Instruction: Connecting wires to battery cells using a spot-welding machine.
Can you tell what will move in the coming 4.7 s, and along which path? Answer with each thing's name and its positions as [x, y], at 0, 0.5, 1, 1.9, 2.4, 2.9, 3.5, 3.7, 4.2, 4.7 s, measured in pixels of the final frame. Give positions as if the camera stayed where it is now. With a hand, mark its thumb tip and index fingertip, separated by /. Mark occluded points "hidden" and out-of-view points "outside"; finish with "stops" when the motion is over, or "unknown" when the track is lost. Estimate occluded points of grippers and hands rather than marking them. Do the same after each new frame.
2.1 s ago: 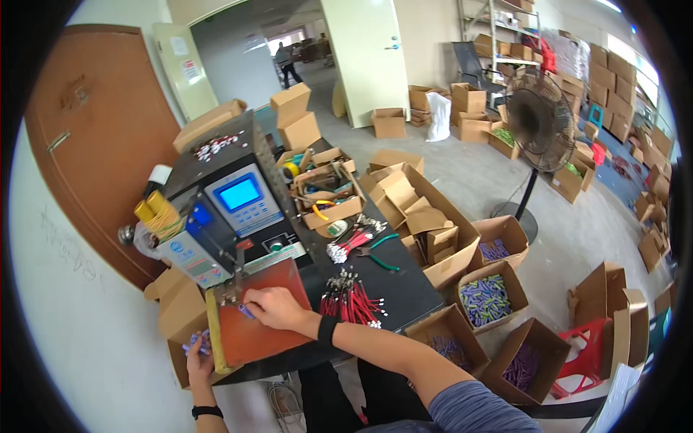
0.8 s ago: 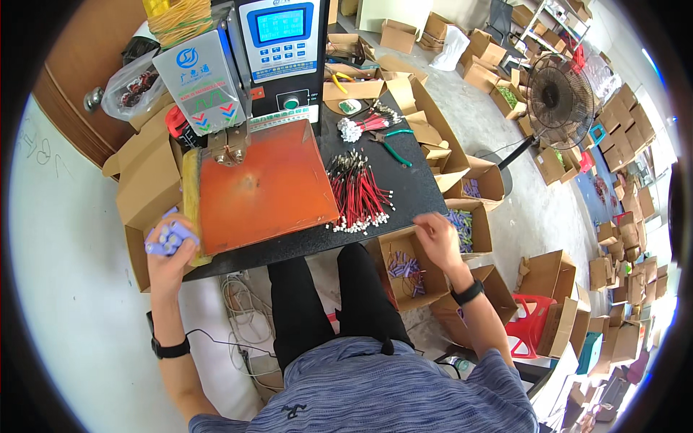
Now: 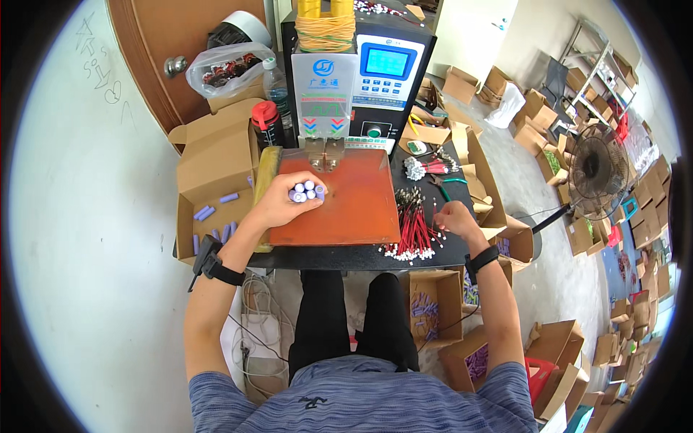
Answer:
bunch of purple battery cells: [306, 192] [256, 203] [250, 200] [153, 362] [151, 404] [329, 213] [307, 226] [264, 254] [190, 350] [173, 372]
red and black wire lead: [435, 208] [412, 205] [388, 184] hidden hidden [356, 198] [330, 216] hidden hidden hidden
left hand: [321, 202]/[322, 191] [270, 208]/[270, 195] [264, 206]/[263, 191] [162, 357]/[155, 348] [154, 393]/[148, 385] [343, 220]/[341, 204] [322, 230]/[319, 219] [275, 258]/[272, 244] [202, 352]/[195, 343] [182, 372]/[172, 365]
right hand: [435, 219]/[439, 222] [405, 191]/[397, 184] [394, 196]/[391, 196] [207, 283]/[209, 282] [150, 341]/[151, 344] [361, 202]/[360, 197] [339, 219]/[339, 215] [292, 242]/[290, 239] [205, 336]/[202, 330] [182, 355]/[180, 352]

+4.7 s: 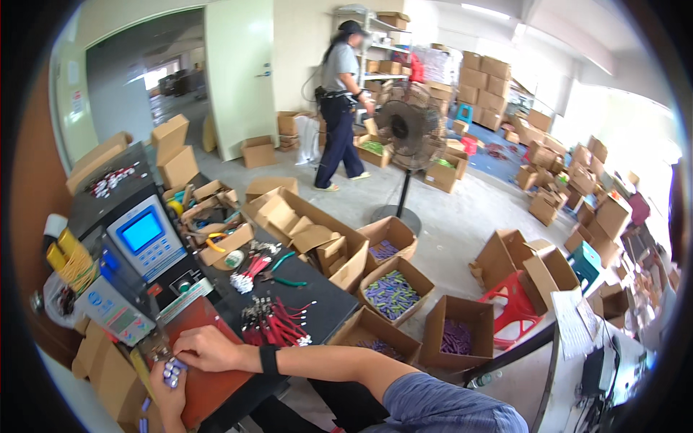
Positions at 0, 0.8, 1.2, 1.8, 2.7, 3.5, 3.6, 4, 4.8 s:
bunch of purple battery cells: [173, 372] [164, 366] [180, 337] [283, 215] [286, 215] [268, 202] [273, 205] [275, 211] [274, 205]
left hand: [182, 373]/[172, 365] [175, 366]/[166, 360] [191, 339]/[181, 332] [299, 218]/[298, 202] [298, 217]/[296, 204] [285, 205]/[281, 187] [288, 208]/[286, 193] [294, 213]/[288, 206] [296, 210]/[281, 200]
right hand: [182, 356]/[180, 353] [173, 349]/[171, 346] [192, 322]/[191, 318] [311, 204]/[312, 200] [312, 206]/[313, 202] [319, 198]/[319, 189] [312, 206]/[313, 203] [314, 201]/[314, 196] [314, 207]/[317, 206]

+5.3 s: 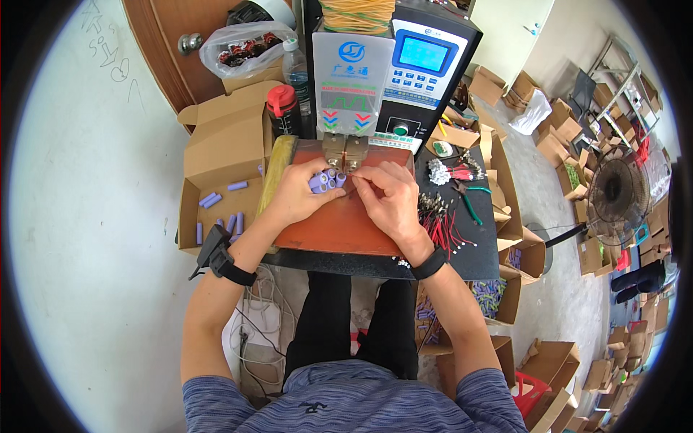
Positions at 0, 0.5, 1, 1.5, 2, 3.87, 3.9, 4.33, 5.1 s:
red and black wire lead: hidden hidden hidden hidden hidden [485, 187] [484, 186] [430, 183] [361, 176]
right hand: [359, 180]/[361, 177] [357, 180]/[359, 178] [356, 181]/[358, 180] [358, 180]/[360, 178] [364, 179]/[364, 175] [487, 199]/[485, 199] [487, 198]/[487, 198] [440, 193]/[440, 188] [368, 180]/[366, 178]

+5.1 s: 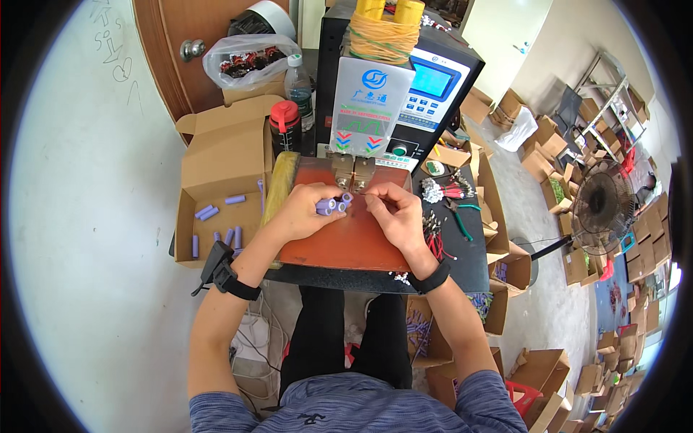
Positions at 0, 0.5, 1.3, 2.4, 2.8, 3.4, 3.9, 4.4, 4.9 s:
bunch of purple battery cells: [331, 205] [331, 205] [330, 203] [329, 204] [321, 202] [290, 184] [301, 194] [324, 204] [328, 201]
red and black wire lead: [362, 195] [357, 196] [359, 195] [355, 197] [348, 195] [372, 187] [382, 181] [356, 198] [354, 196]
left hand: [340, 214]/[344, 198] [343, 211]/[344, 196] [342, 212]/[341, 200] [342, 212]/[339, 199] [334, 211]/[332, 198] [310, 191]/[306, 188] [322, 203]/[322, 185] [342, 211]/[339, 199] [346, 208]/[343, 198]
right hand: [369, 199]/[367, 196] [367, 200]/[365, 197] [369, 200]/[368, 193] [359, 197]/[363, 196] [356, 199]/[361, 197] [333, 211]/[336, 203] [344, 205]/[351, 202] [364, 202]/[367, 201] [361, 200]/[364, 198]

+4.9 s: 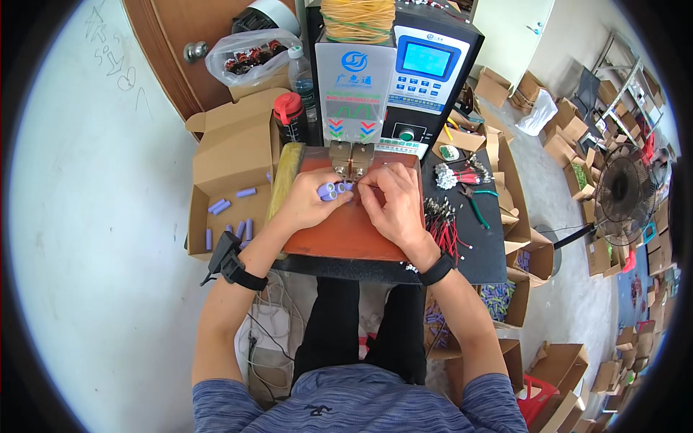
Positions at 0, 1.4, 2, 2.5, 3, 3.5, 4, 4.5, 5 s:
red and black wire lead: [357, 184] [357, 184] [359, 184] [369, 183] [451, 213] hidden hidden hidden hidden
purple battery cell: [348, 186] [347, 186] [350, 186] [359, 193] [435, 224] hidden hidden hidden hidden
red and black wire lead: hidden hidden hidden hidden hidden hidden [449, 226] [484, 190] [412, 184]
right hand: [364, 188]/[367, 186] [365, 188]/[368, 186] [366, 188]/[369, 186] [373, 186]/[375, 183] [453, 220]/[451, 218] [482, 267]/[483, 265] [450, 225]/[456, 234] [483, 192]/[481, 192] [426, 197]/[426, 185]

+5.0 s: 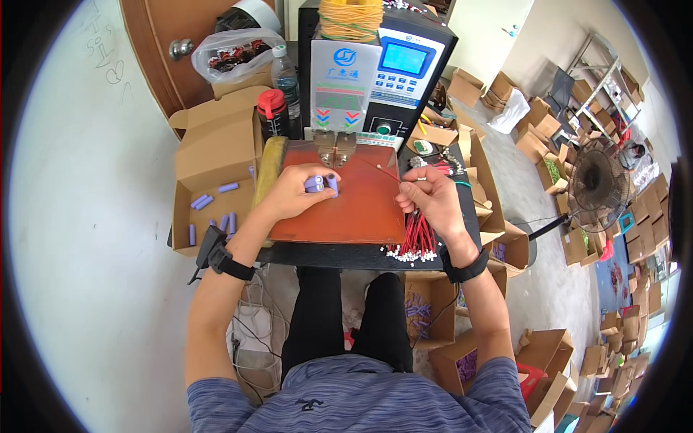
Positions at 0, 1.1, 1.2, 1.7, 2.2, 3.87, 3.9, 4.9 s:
red and black wire lead: [390, 173] [349, 174] [348, 173] [346, 171] [345, 172] [343, 173] stops
right hand: [404, 184]/[403, 174] [350, 175]/[351, 172] [348, 177]/[348, 173] [347, 176]/[349, 171] [346, 176]/[348, 171] [351, 176]/[353, 174] [351, 176]/[353, 174] [344, 176]/[346, 173]

